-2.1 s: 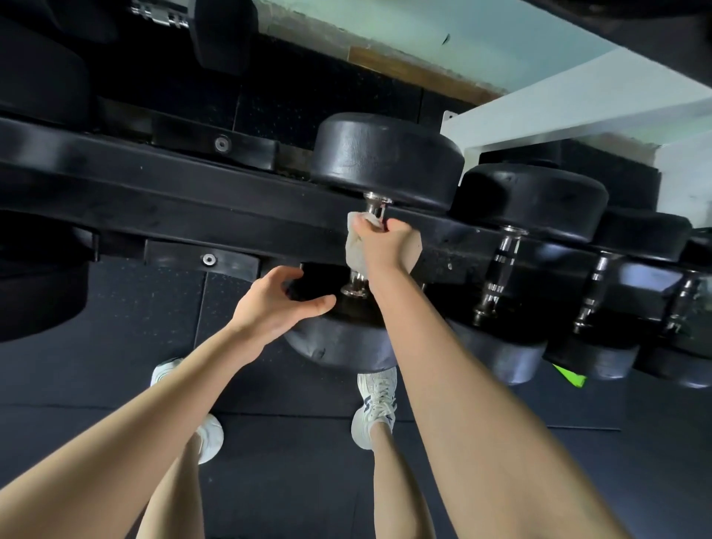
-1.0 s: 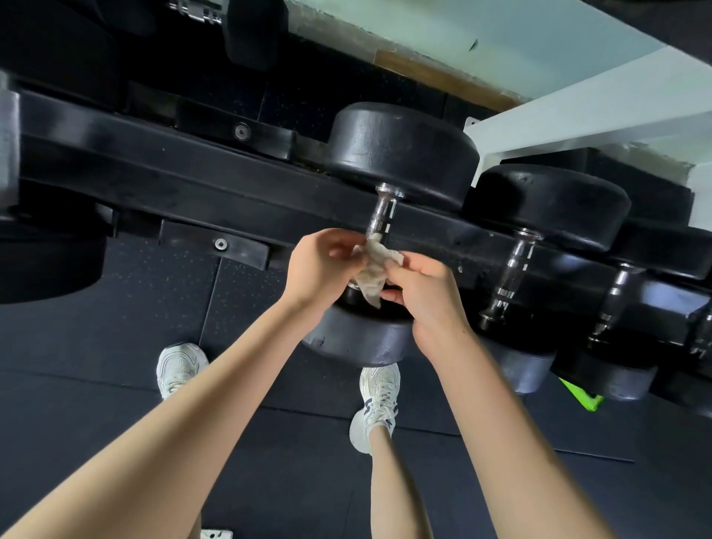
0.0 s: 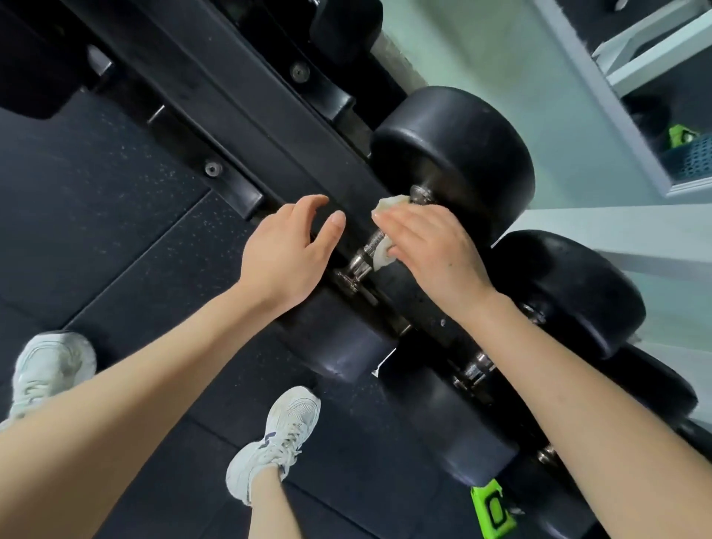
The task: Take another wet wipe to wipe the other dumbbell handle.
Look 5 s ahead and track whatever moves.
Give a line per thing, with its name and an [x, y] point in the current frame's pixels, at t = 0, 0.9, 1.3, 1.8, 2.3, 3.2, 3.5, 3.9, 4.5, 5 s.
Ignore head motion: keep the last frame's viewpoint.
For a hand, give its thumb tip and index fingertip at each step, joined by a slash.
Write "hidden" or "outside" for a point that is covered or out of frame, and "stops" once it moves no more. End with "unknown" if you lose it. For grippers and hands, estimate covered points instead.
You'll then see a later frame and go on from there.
crumpled soiled wet wipe: [387, 226] [390, 227] [375, 248] [395, 227] [376, 249] [385, 263] [388, 256] [360, 269] [392, 240] [396, 236]
left hand: [338, 211]/[325, 195] [324, 212]/[321, 208] [322, 216]/[318, 206] [329, 215]/[321, 206] [327, 215]/[318, 205] [327, 221]/[317, 209] [330, 224]/[319, 209] [335, 227]/[325, 216] stops
right hand: [396, 241]/[381, 213] [393, 258]/[389, 215] [378, 235]/[397, 222] [405, 266]/[405, 223] [378, 232]/[366, 212] [384, 247]/[398, 247] [403, 238]/[414, 257] [372, 265]/[360, 271] [382, 223]/[392, 222] [398, 211]/[409, 223]

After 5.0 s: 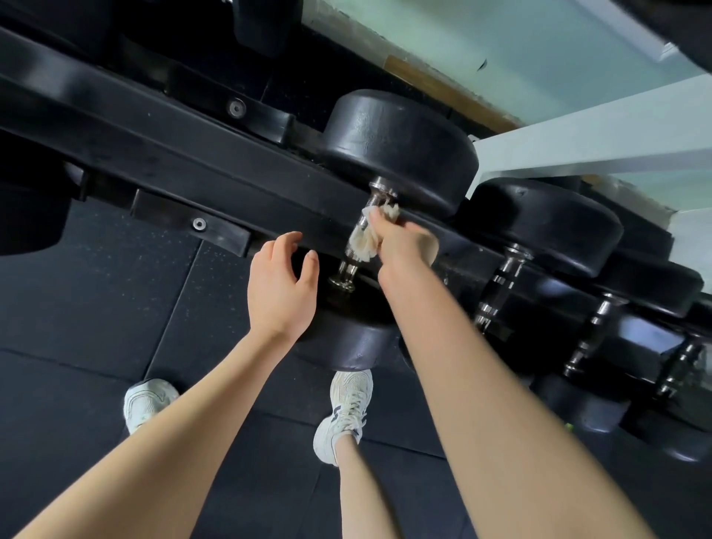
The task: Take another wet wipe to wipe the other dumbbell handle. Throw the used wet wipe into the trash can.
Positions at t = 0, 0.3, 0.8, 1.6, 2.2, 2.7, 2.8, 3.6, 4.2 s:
crumpled soiled wet wipe: [368, 233] [369, 261] [371, 214] [373, 217] [390, 264] [337, 264] [299, 268] [360, 338] outside
left hand: [310, 253]/[301, 235] [310, 253]/[301, 234] [307, 254]/[297, 232] [303, 248]/[295, 233] [232, 243]/[233, 220] [216, 322]/[198, 305] [95, 330]/[37, 331] outside outside
right hand: [363, 211]/[375, 219] [367, 247]/[365, 252] [376, 240]/[355, 217] [357, 236]/[356, 243] [385, 272]/[367, 274] [285, 288]/[272, 266] [204, 319]/[178, 297] outside outside

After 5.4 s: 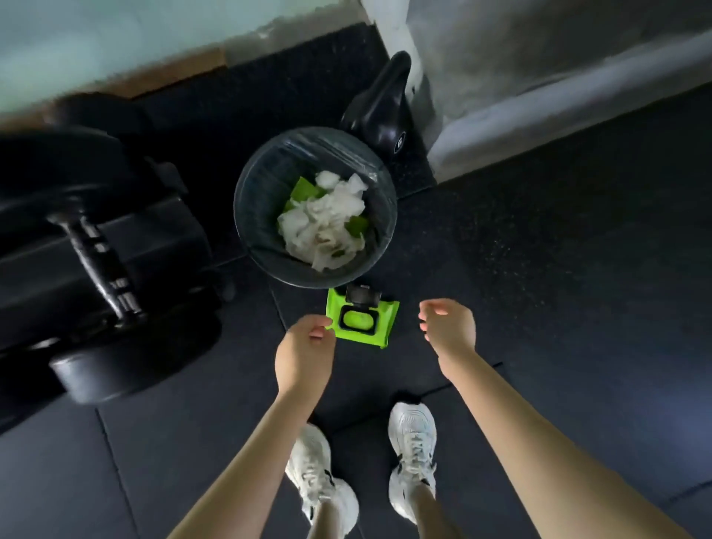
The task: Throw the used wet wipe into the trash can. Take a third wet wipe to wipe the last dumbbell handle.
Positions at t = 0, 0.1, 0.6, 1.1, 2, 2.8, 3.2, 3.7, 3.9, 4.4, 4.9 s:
clean white wet wipe: hidden hidden hidden hidden hidden [354, 325] [362, 331] [347, 387] [256, 502] hidden hidden
left hand: [324, 330]/[330, 319] [338, 345]/[342, 336] [354, 335]/[346, 325] [360, 330]/[350, 322] [342, 319]/[342, 320] [342, 321]/[343, 322] [352, 331]/[344, 319] [337, 397]/[337, 387] [253, 510]/[240, 498] unknown
right hand: [424, 313]/[422, 321] [416, 328]/[410, 336] [379, 329]/[375, 320] [371, 325]/[361, 315] [356, 322]/[359, 331] [363, 324]/[359, 325] [375, 333]/[377, 328] [353, 358]/[347, 364] [248, 506]/[249, 449] unknown

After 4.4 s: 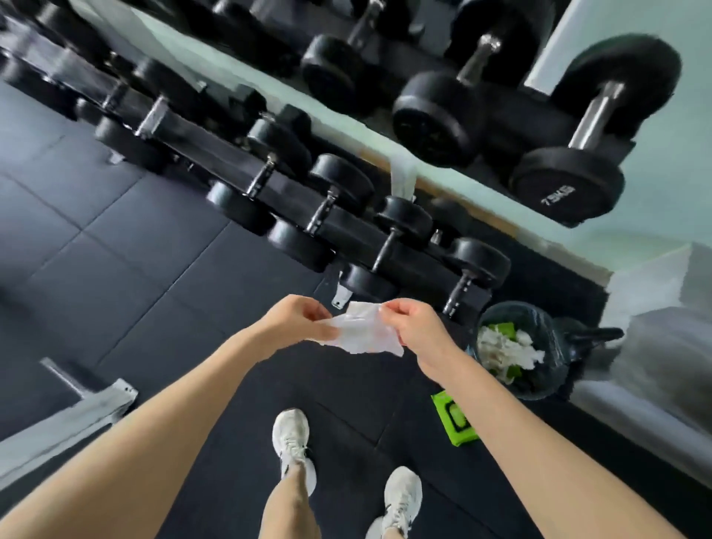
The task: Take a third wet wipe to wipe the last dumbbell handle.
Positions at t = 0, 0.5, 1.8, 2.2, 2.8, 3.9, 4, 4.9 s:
clean white wet wipe: [362, 330] [125, 191] [113, 100] [154, 110] [151, 106] [138, 130] [141, 128] [147, 119]
left hand: [335, 332]/[333, 331] [78, 183]/[70, 185] [58, 88]/[66, 91] [109, 119]/[114, 123] stops
right hand: [379, 310]/[374, 314] [176, 187]/[167, 182] [116, 99]/[118, 98] [154, 111]/[156, 107] [151, 111]/[146, 109] [146, 132]/[135, 130] [146, 129]/[143, 126] [146, 119]/[151, 125]

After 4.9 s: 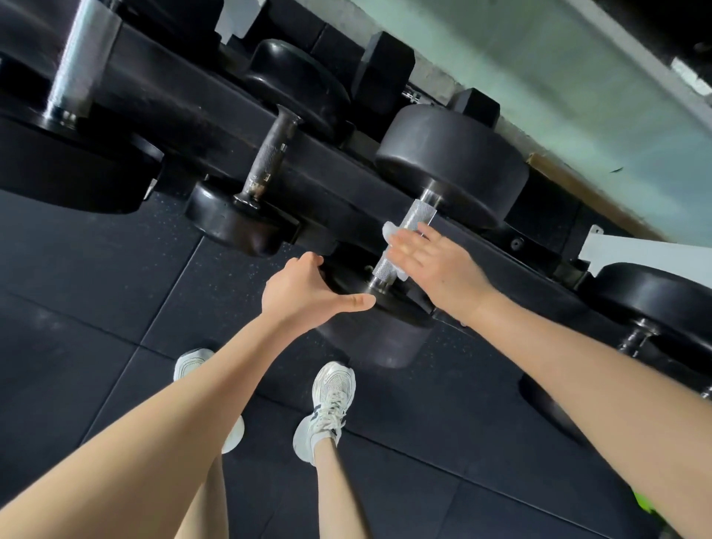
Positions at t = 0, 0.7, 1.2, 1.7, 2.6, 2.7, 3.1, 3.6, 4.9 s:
clean white wet wipe: [396, 242] [386, 275] [393, 248] [418, 204] [416, 259] [423, 250] [373, 262] [377, 281] [411, 244]
right hand: [419, 261]/[398, 250] [422, 264]/[385, 246] [409, 250]/[392, 260] [423, 203]/[419, 215] [426, 261]/[433, 280] [429, 254]/[439, 256] [393, 282]/[391, 263] [406, 266]/[394, 281] [417, 235]/[419, 252]

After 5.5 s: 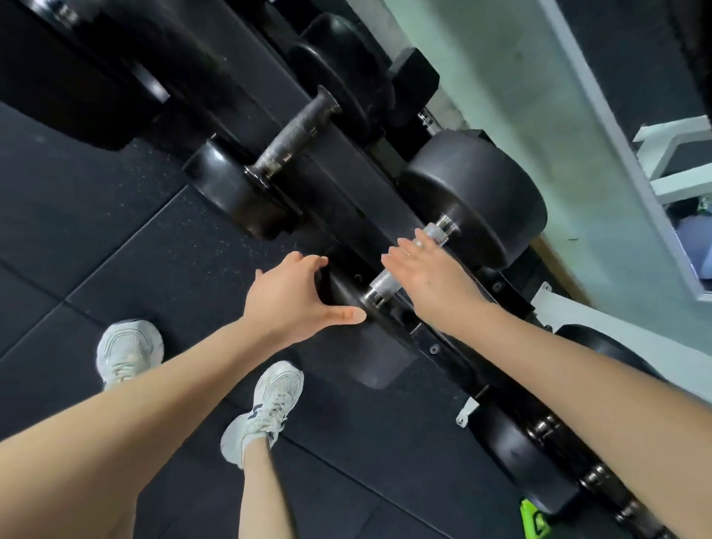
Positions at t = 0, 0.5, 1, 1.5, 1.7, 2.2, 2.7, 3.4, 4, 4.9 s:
clean white wet wipe: hidden hidden [397, 272] [430, 266] [400, 290] [411, 254] [375, 291] [396, 277] [383, 292] [281, 166]
left hand: [369, 312]/[325, 255] [365, 311]/[325, 258] [365, 312]/[323, 258] [370, 315]/[321, 259] [370, 315]/[322, 257] [367, 318]/[321, 259] [369, 319]/[323, 259] [369, 315]/[321, 260] [361, 311]/[323, 257] [106, 126]/[112, 87]
right hand: [415, 277]/[388, 250] [388, 294]/[375, 284] [412, 266]/[382, 251] [444, 262]/[426, 253] [409, 280]/[395, 286] [421, 243]/[414, 254] [374, 285]/[379, 298] [403, 264]/[416, 278] [395, 284]/[372, 276] [294, 173]/[306, 164]

